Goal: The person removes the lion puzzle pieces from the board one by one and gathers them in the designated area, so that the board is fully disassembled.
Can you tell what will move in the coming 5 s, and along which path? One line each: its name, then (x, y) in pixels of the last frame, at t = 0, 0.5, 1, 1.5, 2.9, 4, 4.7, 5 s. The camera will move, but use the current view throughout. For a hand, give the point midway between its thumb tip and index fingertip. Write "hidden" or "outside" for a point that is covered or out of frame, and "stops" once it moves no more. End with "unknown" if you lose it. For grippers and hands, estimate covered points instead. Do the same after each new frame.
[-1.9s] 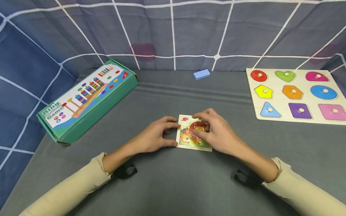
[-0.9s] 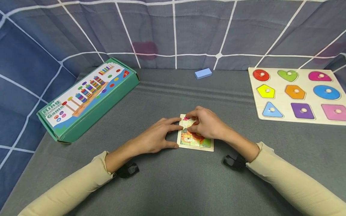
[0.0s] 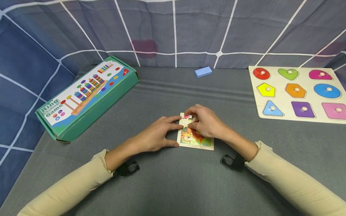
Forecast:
jigsaw piece with pink bird: (187, 119) (187, 119) (192, 113) (204, 114) (224, 122) (225, 122) (227, 120) (227, 120)
right hand: (186, 121) (185, 119) (192, 114) (204, 116) (224, 123) (226, 122) (217, 122) (202, 121)

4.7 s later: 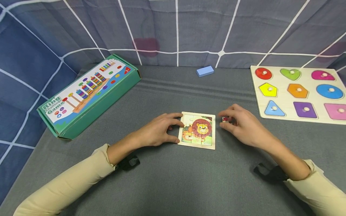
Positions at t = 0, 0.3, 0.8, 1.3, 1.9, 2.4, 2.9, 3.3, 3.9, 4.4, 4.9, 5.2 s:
jigsaw piece with sky and top of lion mane: (198, 120) (198, 120) (198, 120) (197, 121) (198, 120) (198, 120) (198, 121) (200, 121) (206, 120) (214, 122) (225, 123) (233, 124)
right hand: (219, 121) (204, 120) (192, 123) (192, 124) (194, 121) (194, 121) (195, 122) (196, 121) (202, 120) (211, 123) (223, 125) (231, 126)

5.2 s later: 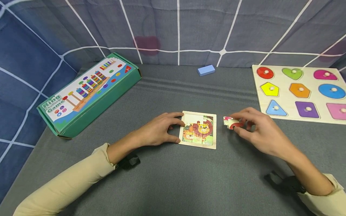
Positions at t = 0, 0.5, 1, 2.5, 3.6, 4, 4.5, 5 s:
jigsaw piece with sky and top of lion mane: (234, 124) (243, 123) (243, 122) hidden (245, 123) stops
right hand: (232, 125) (241, 125) (243, 123) (224, 126) (205, 128) stops

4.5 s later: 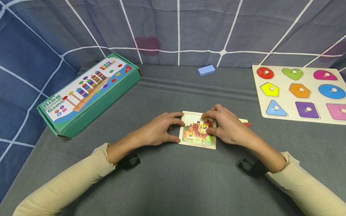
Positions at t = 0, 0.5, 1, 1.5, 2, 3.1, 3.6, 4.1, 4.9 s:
jigsaw corner piece with mane and green leaves: (208, 122) (208, 122) (209, 122) (210, 120) (218, 121) (257, 126) stops
right hand: (204, 127) (203, 127) (204, 127) (205, 121) (213, 123) (254, 128) (257, 127) (255, 127) (234, 128)

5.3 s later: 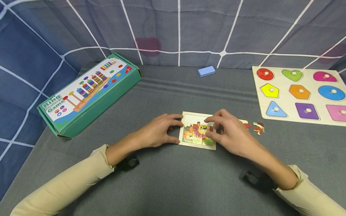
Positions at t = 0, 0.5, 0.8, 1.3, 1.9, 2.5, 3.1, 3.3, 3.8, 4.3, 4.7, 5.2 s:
jigsaw piece with orange cub head and foliage: (189, 129) (189, 129) (189, 129) (188, 129) (188, 129) (188, 129) (189, 128) (190, 128) (198, 128) (213, 131) (222, 134) (230, 137)
right hand: (204, 130) (189, 130) (189, 131) (190, 131) (190, 129) (188, 129) (190, 129) (190, 128) (200, 129) (214, 131) (223, 137) (231, 140)

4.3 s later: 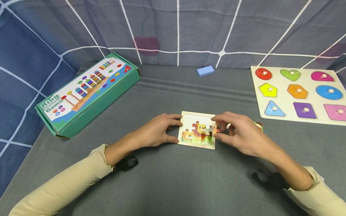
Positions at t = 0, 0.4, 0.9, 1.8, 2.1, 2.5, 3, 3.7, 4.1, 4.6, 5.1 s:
jigsaw piece with orange cub head and foliage: (212, 130) (221, 133) (229, 136) (229, 137) (230, 137) (229, 137) hidden hidden hidden hidden hidden
right hand: (213, 130) (222, 137) (230, 139) (230, 139) (229, 139) (227, 139) (204, 134) (193, 131) stops

